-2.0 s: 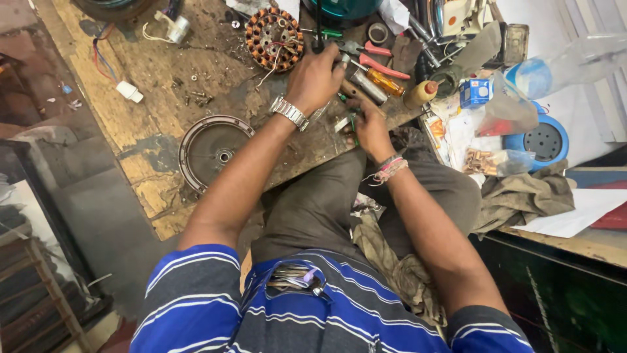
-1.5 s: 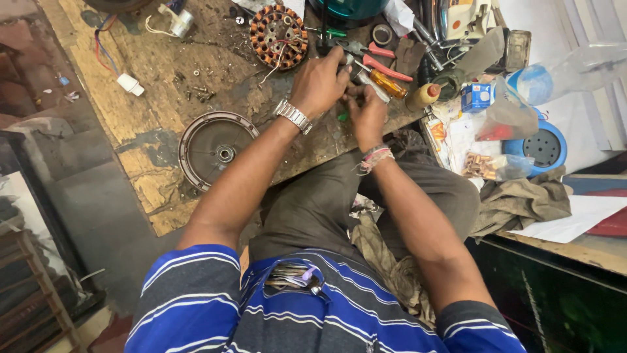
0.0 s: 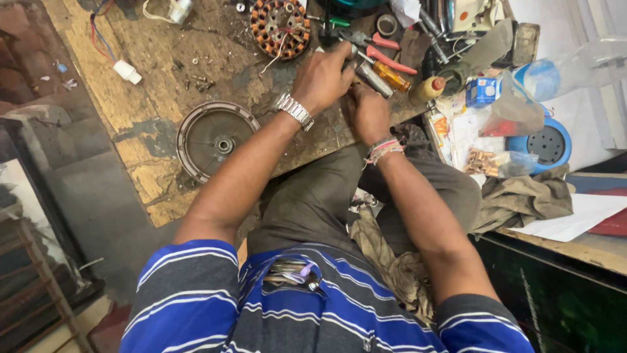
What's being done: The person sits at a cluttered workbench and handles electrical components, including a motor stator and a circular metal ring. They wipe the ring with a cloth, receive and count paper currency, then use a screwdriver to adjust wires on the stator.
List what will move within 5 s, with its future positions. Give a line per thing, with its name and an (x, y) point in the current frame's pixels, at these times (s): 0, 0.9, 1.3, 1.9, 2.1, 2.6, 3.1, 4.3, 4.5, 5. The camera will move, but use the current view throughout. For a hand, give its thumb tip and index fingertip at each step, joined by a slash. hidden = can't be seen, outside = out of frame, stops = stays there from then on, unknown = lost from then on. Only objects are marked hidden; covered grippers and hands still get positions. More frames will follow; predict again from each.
copper-wound motor stator: (280, 26) (280, 26) (280, 26) (280, 26) (280, 26) (280, 26) (290, 28) (319, 108) (313, 102) (314, 106)
circular metal ring: hidden hidden (321, 91) (219, 92) (144, 114) (155, 116) (148, 110) stops
green-handled wire cutter: hidden (344, 134) (410, 43) stops
wooden-handled hammer: (363, 88) (363, 88) (363, 88) (363, 88) (363, 88) (363, 88) (363, 88) (360, 83) (354, 75) (345, 59)
silver metal cylinder: (375, 80) (375, 80) (375, 80) (375, 80) (375, 80) (375, 80) (375, 80) hidden hidden (363, 58)
left hand: (352, 68)/(347, 55) (347, 65)/(342, 52) (325, 69)/(317, 56) (183, 87)/(177, 80) (112, 118)/(107, 118) (164, 106)/(144, 97) (303, 11)/(290, 2) (323, 110)/(313, 105) (319, 105)/(306, 102) (320, 103)/(307, 92)
right hand: (339, 107)/(343, 104) (332, 118)/(329, 115) (410, 53)/(431, 23) (382, 115)/(387, 96) (374, 120)/(375, 102) (365, 128)/(365, 107) (355, 132)/(352, 116) (352, 97)/(354, 73) (348, 90)/(350, 66) (352, 90)/(350, 57)

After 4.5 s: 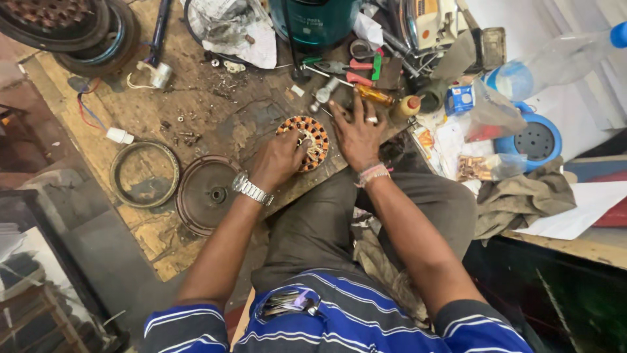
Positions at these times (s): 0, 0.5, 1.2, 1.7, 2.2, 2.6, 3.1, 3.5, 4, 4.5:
small green screwdriver: (309, 61) (309, 61) hidden hidden (266, 81) hidden hidden hidden hidden hidden
wooden-handled hammer: (338, 111) (326, 99) (334, 105) stops
left hand: (309, 144)/(297, 143) (308, 142)/(296, 134) (303, 167)/(291, 142) (286, 58)/(281, 60) (249, 88)/(244, 88) (352, 68)/(350, 48) (280, 174)/(259, 152) (290, 152)/(288, 145) (299, 155)/(303, 149) (317, 144)/(320, 142)
right hand: (335, 124)/(333, 103) (339, 125)/(331, 97) (334, 150)/(337, 142) (334, 151)/(331, 138) (338, 153)/(334, 140) (339, 157)/(337, 146) (320, 163)/(318, 152) (304, 179)/(298, 160) (312, 157)/(312, 152) (319, 159)/(319, 154)

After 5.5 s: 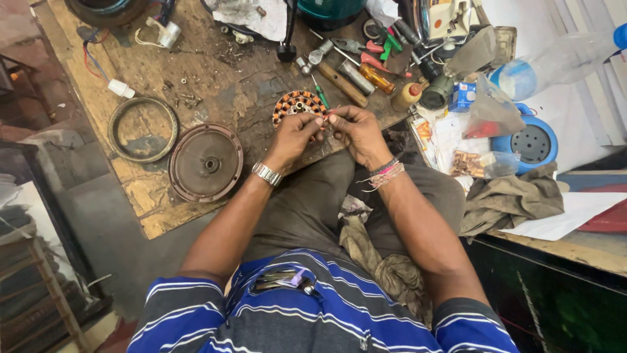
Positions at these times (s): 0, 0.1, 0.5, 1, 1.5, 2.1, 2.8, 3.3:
left hand: (321, 120)/(327, 124) (320, 119)/(326, 124) (320, 119)/(326, 123) (317, 117)/(321, 118) (317, 111)/(319, 114) (316, 111)/(317, 113) (312, 108)/(310, 110) (313, 112)/(307, 110)
right hand: (331, 117)/(329, 114) (332, 117)/(330, 114) (333, 116)/(329, 111) (336, 108)/(332, 105) (336, 107)/(329, 107) (333, 111)/(331, 111) (328, 116)/(325, 114) (348, 105)/(352, 99)

